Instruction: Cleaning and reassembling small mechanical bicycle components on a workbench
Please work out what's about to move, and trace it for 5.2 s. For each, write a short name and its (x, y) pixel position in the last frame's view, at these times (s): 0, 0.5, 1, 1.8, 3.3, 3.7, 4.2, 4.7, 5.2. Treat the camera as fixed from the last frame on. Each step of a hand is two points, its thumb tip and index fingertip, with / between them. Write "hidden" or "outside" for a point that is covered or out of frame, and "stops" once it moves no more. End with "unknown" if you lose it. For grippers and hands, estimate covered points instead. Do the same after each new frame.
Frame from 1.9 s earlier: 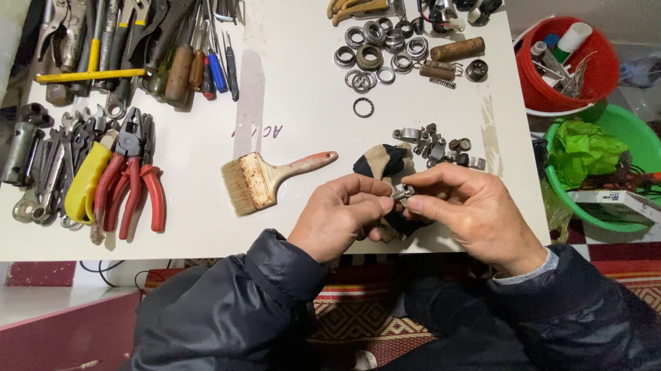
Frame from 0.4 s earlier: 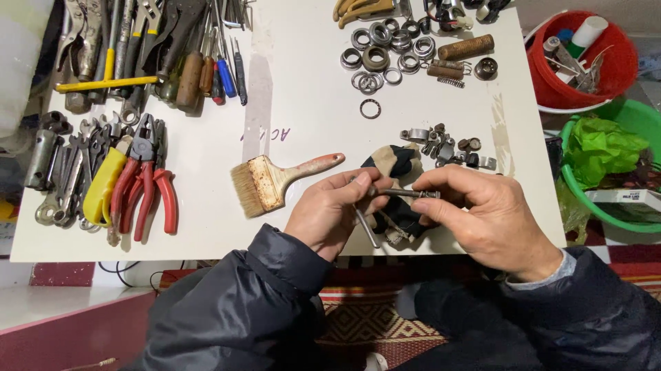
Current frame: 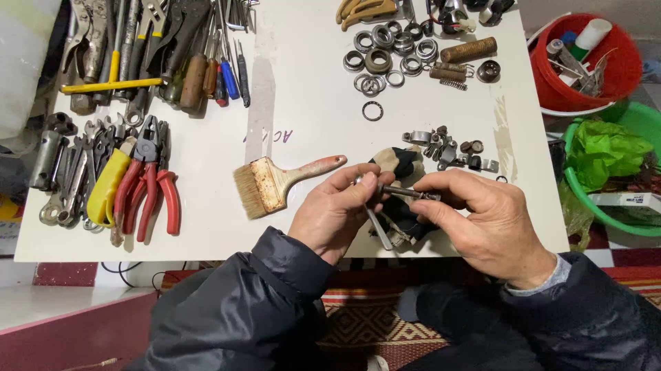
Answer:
left hand: (373, 179)/(379, 172) (377, 184)/(379, 178) (390, 199)/(379, 184) (392, 192)/(385, 184) (394, 200)/(390, 192) (395, 200)/(389, 192) (394, 200)/(388, 191) (395, 204)/(390, 194) (398, 207)/(392, 196)
right hand: (415, 205)/(416, 190) (416, 205)/(417, 190) (422, 196)/(411, 198) (424, 181)/(415, 201) (432, 177)/(424, 229) (433, 182)/(422, 225) (432, 180)/(423, 220) (431, 186)/(410, 206) (432, 188)/(414, 196)

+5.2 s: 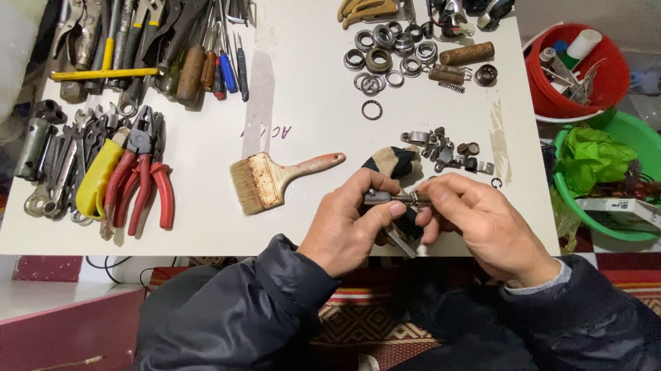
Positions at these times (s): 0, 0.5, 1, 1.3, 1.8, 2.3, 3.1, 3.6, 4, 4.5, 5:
left hand: (399, 207)/(393, 196) (401, 221)/(395, 197) (396, 211)/(395, 198) (396, 211)/(395, 197) (394, 211)/(393, 199) (394, 212)/(392, 198) (392, 212)/(391, 199) (390, 209)/(388, 195) (389, 210)/(388, 196) (394, 216)/(391, 204) (395, 218)/(394, 205)
right hand: (432, 188)/(414, 196) (437, 174)/(424, 232) (433, 177)/(442, 233) (432, 195)/(429, 222) (432, 182)/(419, 235) (430, 196)/(412, 198) (433, 179)/(414, 221) (420, 201)/(411, 193) (422, 207)/(414, 197) (424, 208)/(419, 210) (425, 192)/(425, 241)

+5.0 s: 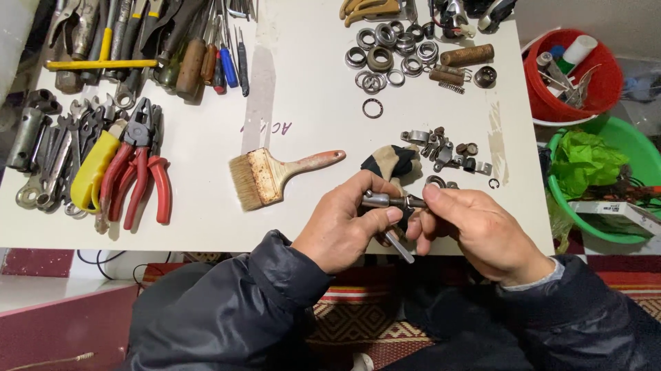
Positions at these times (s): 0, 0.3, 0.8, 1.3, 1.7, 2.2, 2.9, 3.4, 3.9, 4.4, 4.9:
metal shaft assembly with lever: (388, 201) (388, 200) (387, 200) (387, 200) (386, 196) (389, 209) (396, 166) (322, 29) outside (338, 11) (346, 34)
left hand: (396, 213)/(394, 201) (395, 214)/(393, 200) (395, 212)/(394, 199) (395, 213)/(392, 200) (393, 206)/(388, 194) (404, 213)/(395, 210) (407, 149)/(401, 162) (336, 24)/(327, 44) outside (347, 19)/(335, 7) (357, 37)/(341, 26)
right hand: (426, 188)/(424, 237) (423, 199)/(419, 218) (429, 182)/(411, 229) (420, 209)/(412, 205) (415, 222)/(407, 178) (397, 254)/(396, 197) (408, 223)/(422, 158) (422, 233)/(432, 188) (433, 212)/(436, 194) (427, 223)/(431, 201) (448, 232)/(455, 191)

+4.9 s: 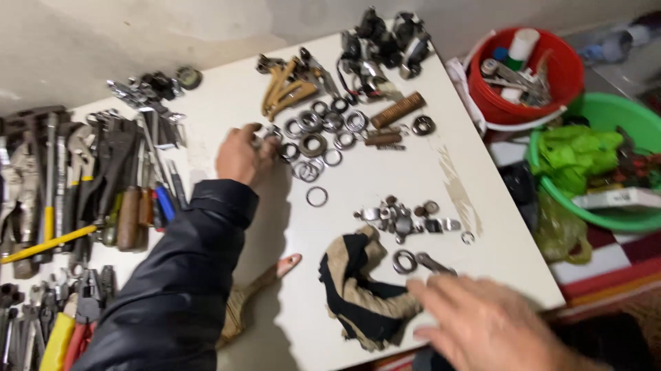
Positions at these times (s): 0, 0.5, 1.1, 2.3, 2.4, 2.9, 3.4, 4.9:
curved metal clamp band: (369, 214) (369, 214) (369, 214) (387, 213) (394, 194) (398, 197) hidden hidden
small brown cylindrical plug: (390, 200) (390, 200) (390, 200) (390, 200) (390, 200) (390, 200) (367, 201) hidden
left hand: (275, 137)/(260, 129) (382, 318)/(374, 287) (386, 342)/(369, 304) (373, 347)/(355, 312) (373, 346)/(354, 311) (374, 346)/(356, 312) (364, 342)/(349, 314) (347, 299)/(356, 303)
right hand: (418, 333)/(412, 282) (459, 253)/(459, 234) (446, 190)/(456, 165) (393, 217)/(394, 211) (404, 208)/(404, 200) (380, 210)/(384, 193) (360, 213)/(361, 202) (362, 189)/(362, 176)

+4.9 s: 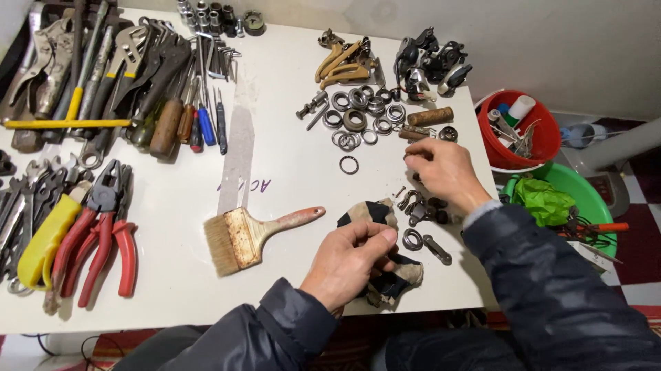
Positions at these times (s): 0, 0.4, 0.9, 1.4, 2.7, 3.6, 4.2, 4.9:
ball bearing retainer ring: (349, 165) (349, 165) (349, 165) (349, 165) (349, 165) (349, 165) (349, 165) (367, 160)
small black cylindrical piece: (444, 216) (444, 216) (444, 216) (444, 216) (400, 151) (392, 138) (390, 145) (390, 145)
left hand: (394, 233)/(396, 241) (393, 241)/(395, 247) (408, 262)/(404, 266) (410, 283)/(398, 263) (405, 280)/(388, 267) (400, 287)/(385, 270) (402, 290)/(384, 278) (396, 295)/(380, 281)
right hand: (407, 160)/(405, 152) (390, 144)/(390, 139) (437, 184)/(437, 172) (465, 227)/(471, 210) (397, 158)/(404, 143) (384, 144)/(400, 127) (367, 175)/(371, 165) (370, 158)/(373, 163)

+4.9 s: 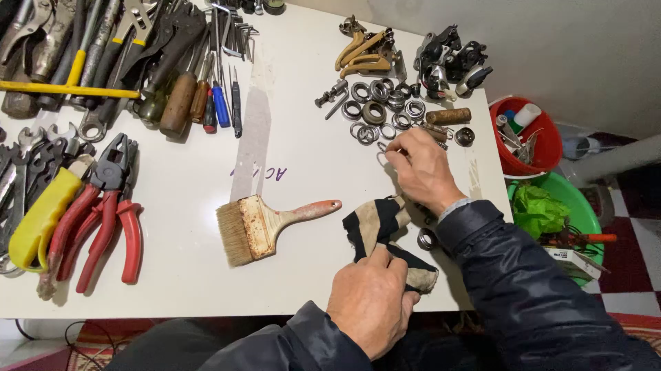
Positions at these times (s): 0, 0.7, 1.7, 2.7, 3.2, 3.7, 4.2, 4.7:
black and beige rag: (384, 239) (384, 239) (394, 275) (418, 222) (427, 235) (435, 238) (429, 233) (442, 236)
ball bearing retainer ring: (385, 156) (408, 170) (399, 209) hidden hidden (415, 231) (420, 237) (425, 244)
left hand: (413, 296)/(397, 281) (409, 246)/(402, 228) (390, 213)/(386, 205) (411, 238)/(412, 242) (417, 234)/(414, 234) (428, 238)/(424, 230) (408, 233)/(413, 231) (414, 232)/(423, 229)
right hand: (389, 154)/(391, 159) (421, 172)/(414, 171) (392, 277)/(392, 257) (437, 238)/(445, 218) (453, 229)/(447, 204) (450, 223)/(453, 206) (459, 222)/(449, 210) (457, 217)/(453, 210)

